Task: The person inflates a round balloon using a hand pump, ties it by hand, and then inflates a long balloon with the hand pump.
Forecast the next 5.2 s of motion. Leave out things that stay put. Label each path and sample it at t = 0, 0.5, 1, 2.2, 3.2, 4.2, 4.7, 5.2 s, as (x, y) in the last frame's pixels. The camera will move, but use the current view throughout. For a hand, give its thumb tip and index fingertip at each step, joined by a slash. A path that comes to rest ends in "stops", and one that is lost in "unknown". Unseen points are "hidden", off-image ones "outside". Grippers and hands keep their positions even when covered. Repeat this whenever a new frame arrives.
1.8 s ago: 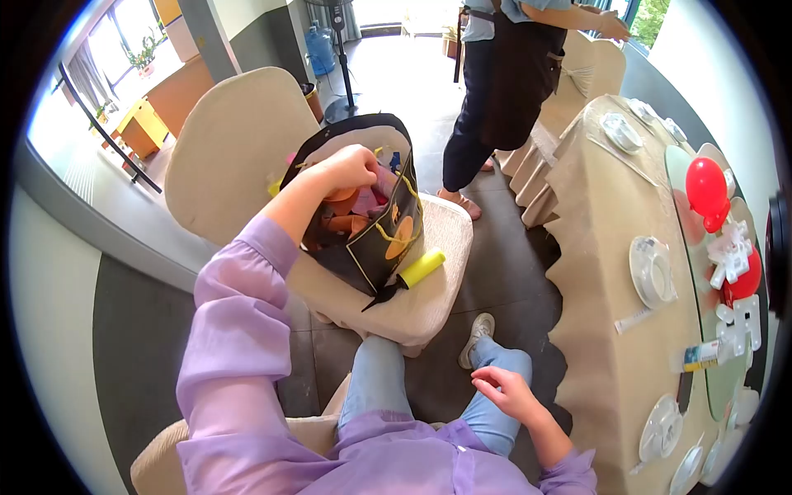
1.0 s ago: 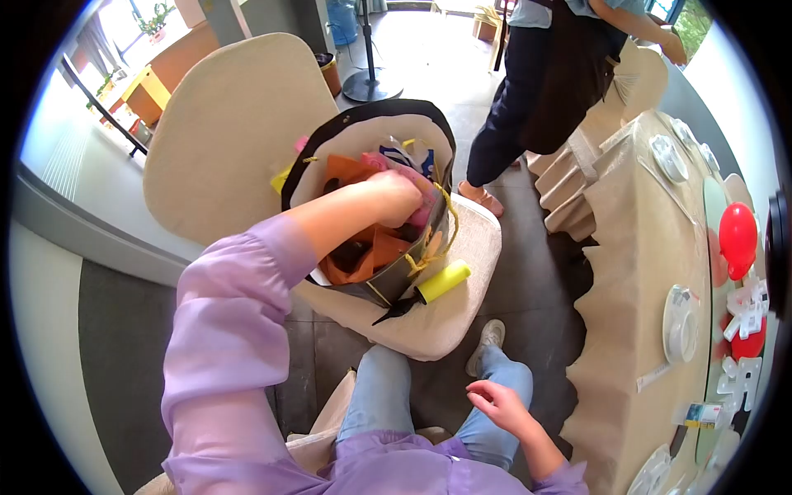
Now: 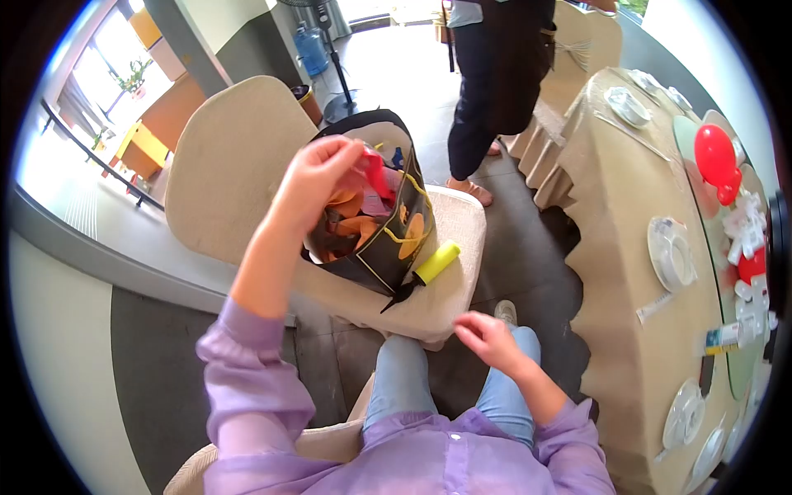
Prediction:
red round balloon: (377, 174) (472, 295) (406, 321) (504, 341) (521, 364) (530, 372) (523, 369) (530, 367)
yellow and black hand pump: (433, 265) (433, 265) (433, 265) (509, 452) (510, 443) (512, 447) (506, 450) (502, 450)
left hand: (358, 141)/(365, 159) (445, 297)/(451, 306) (405, 321)/(418, 322) (504, 334)/(517, 338) (522, 372)/(531, 372) (529, 384)/(544, 386) (517, 383)/(529, 389) (520, 383)/(535, 381)
right hand: (461, 331)/(460, 322) (489, 281)/(479, 280) (444, 271)/(445, 268) (505, 447)/(524, 426) (508, 440)/(520, 416) (506, 442)/(515, 417) (504, 447)/(510, 422) (501, 442)/(505, 421)

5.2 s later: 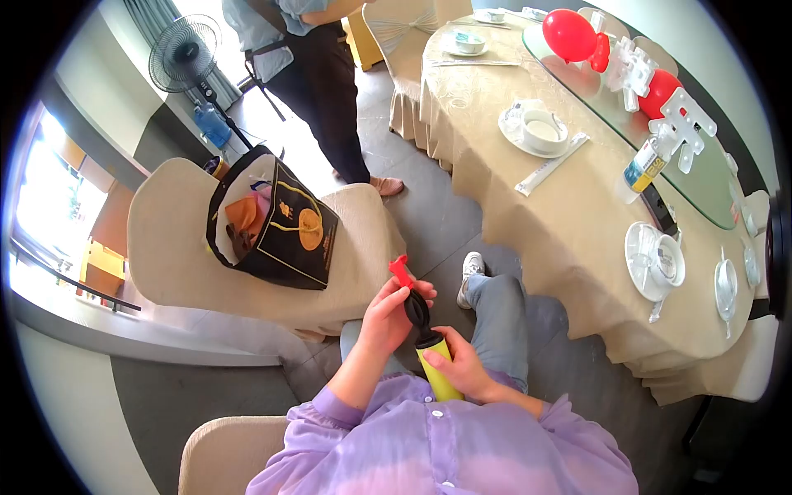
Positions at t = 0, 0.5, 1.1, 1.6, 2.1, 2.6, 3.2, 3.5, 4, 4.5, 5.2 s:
red round balloon: (401, 269) (408, 276) (410, 271) (410, 271) (416, 275) (416, 278) (445, 271) (454, 275) (463, 279) (461, 275) (381, 226)
yellow and black hand pump: (437, 364) (427, 371) (428, 371) (430, 375) (440, 378) (451, 377) (460, 377) (462, 381) (467, 377) (467, 378) (425, 322)
left hand: (399, 285)/(417, 280) (405, 297)/(421, 295) (407, 299)/(419, 287) (417, 294)/(436, 290) (426, 304)/(439, 308) (429, 308)/(440, 303) (444, 303)/(458, 293) (453, 308)/(466, 299) (458, 308)/(472, 304) (462, 303)/(475, 299) (391, 241)/(399, 249)
right hand: (425, 353)/(428, 336) (454, 311)/(448, 308) (422, 291)/(413, 288) (426, 300)/(416, 302) (425, 277)/(420, 282) (423, 291)/(419, 300) (451, 286)/(441, 296) (457, 292)/(446, 299) (471, 302)/(458, 304) (475, 303)/(459, 304) (430, 353)/(430, 351)

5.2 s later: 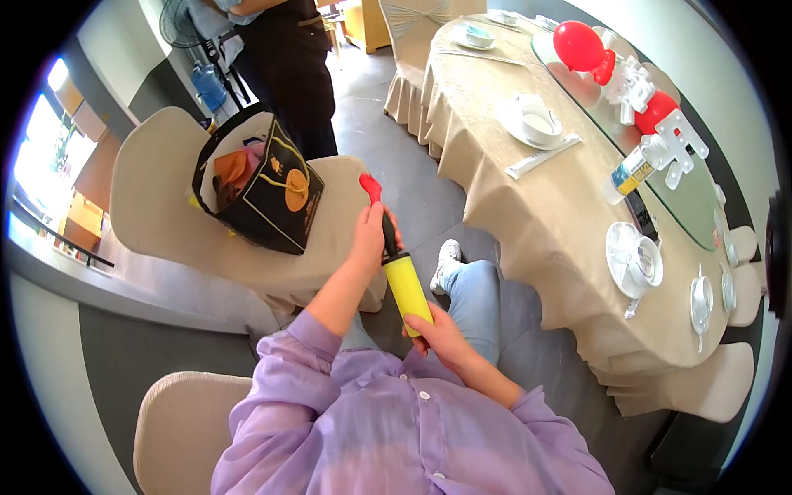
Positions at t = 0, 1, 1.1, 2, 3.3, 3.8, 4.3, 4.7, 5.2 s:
red round balloon: (371, 187) (386, 193) (398, 211) (382, 185) (396, 203) (371, 211) (367, 223) (374, 188) (364, 191)
yellow and black hand pump: (405, 287) (427, 349) (426, 333) (420, 359) (416, 323) (410, 328) (412, 331) (416, 357) (410, 356)
left hand: (379, 203)/(386, 212) (391, 216)/(396, 223) (400, 236)/(407, 244) (379, 215)/(385, 222) (392, 242)/(399, 248) (387, 244)/(394, 252) (377, 248)/(385, 252) (362, 230)/(368, 235) (361, 230)/(367, 237)
right hand: (407, 319)/(406, 318) (428, 377)/(426, 374) (429, 362)/(424, 363) (424, 387)/(418, 383) (430, 348)/(412, 349) (414, 357)/(411, 356) (421, 358)/(415, 363) (426, 378)/(419, 379) (418, 380)/(413, 376)

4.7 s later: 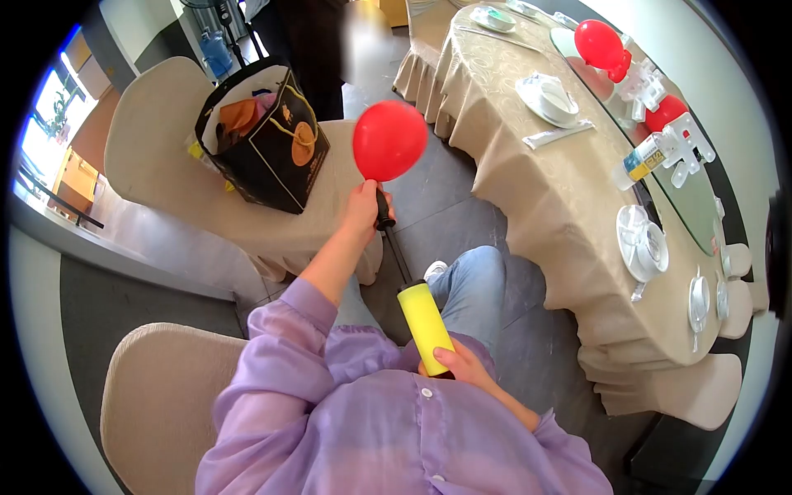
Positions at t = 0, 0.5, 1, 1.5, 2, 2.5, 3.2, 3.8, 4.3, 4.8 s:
red round balloon: (390, 141) (378, 144) (381, 115) (358, 138) (362, 138) (409, 123) (366, 93) (380, 107) (361, 120) (363, 142)
yellow and black hand pump: (423, 321) (417, 319) (428, 311) (423, 305) (415, 286) (417, 275) (434, 307) (427, 313) (416, 319) (423, 319)
left hand: (373, 183)/(378, 189) (372, 183)/(377, 191) (379, 165)/(383, 172) (378, 170)/(383, 178) (378, 171)/(383, 178) (395, 180)/(399, 188) (392, 150)/(398, 158) (395, 158)/(400, 166) (377, 174)/(381, 183) (387, 172)/(391, 182)
right hand: (435, 343)/(426, 345) (427, 344)/(420, 341) (435, 345)/(430, 331) (433, 335)/(428, 330) (428, 317)/(419, 312) (425, 309)/(422, 306) (439, 346)/(433, 327) (424, 351)/(423, 337) (418, 353)/(416, 342) (424, 353)/(416, 341)

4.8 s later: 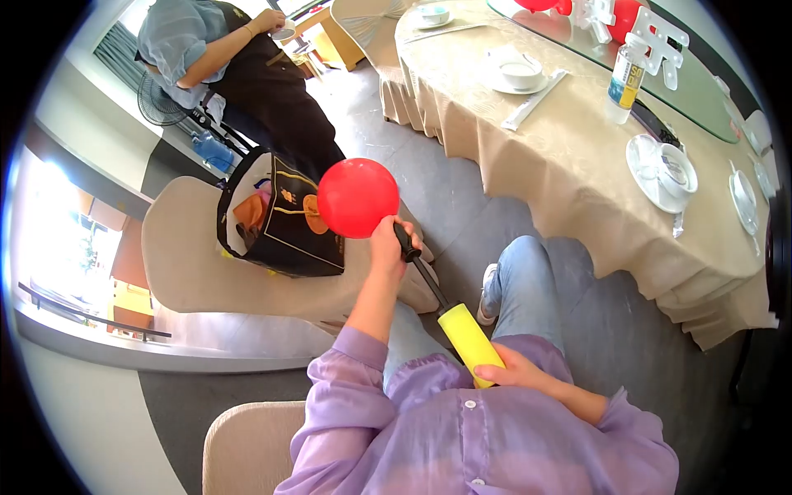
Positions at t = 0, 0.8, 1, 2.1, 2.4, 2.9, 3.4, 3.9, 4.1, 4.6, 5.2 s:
red round balloon: (358, 198) (431, 175) (358, 159) (350, 164) (435, 165) (467, 176) (454, 183) (439, 151) (480, 102) (449, 180) (417, 323)
yellow and black hand pump: (467, 338) (452, 300) (464, 331) (473, 328) (451, 294) (425, 327) (429, 350) (429, 349) (419, 319) (374, 234) (359, 228)
left hand: (391, 215)/(397, 222) (416, 222)/(424, 229) (396, 203)/(404, 209) (394, 195)/(402, 200) (417, 215)/(424, 222) (450, 245)/(447, 243) (452, 273)/(445, 279) (448, 270)/(439, 274) (392, 265)/(392, 265) (349, 274)/(362, 272) (476, 331)/(476, 300)
right hand: (473, 370)/(468, 358) (459, 328)/(460, 330) (467, 362)/(469, 358) (476, 355)/(472, 351) (452, 324)/(450, 321) (448, 237)/(438, 244) (453, 242)/(448, 247) (448, 219)/(441, 228) (465, 178)/(458, 191) (468, 240)/(464, 253) (465, 327)/(469, 331)

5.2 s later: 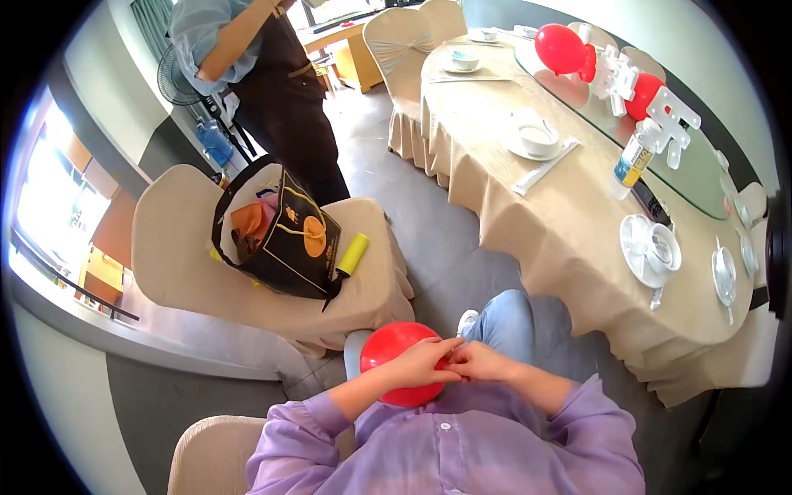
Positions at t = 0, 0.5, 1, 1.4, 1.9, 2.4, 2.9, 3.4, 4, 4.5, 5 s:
red round balloon: (403, 363) (423, 373) (425, 375) (423, 351) (418, 374) (417, 368) (408, 375) (418, 377) (453, 351) (393, 377) (396, 256)
left hand: (459, 377)/(463, 348) (464, 378)/(467, 379) (458, 367)/(462, 366) (456, 362)/(458, 359) (455, 368)/(453, 374) (447, 359)/(444, 357) (435, 351)/(439, 349) (448, 381)/(464, 368) (438, 311)/(438, 305) (409, 343)/(403, 339) (408, 305)/(420, 308)
right hand: (448, 371)/(451, 375) (487, 379)/(482, 371) (479, 371)/(470, 362) (485, 320)/(475, 365) (464, 376)/(471, 371) (476, 331)/(471, 357) (476, 342)/(482, 351) (446, 337)/(446, 347) (445, 281)/(446, 297) (417, 320)/(420, 334) (428, 296)/(431, 298)

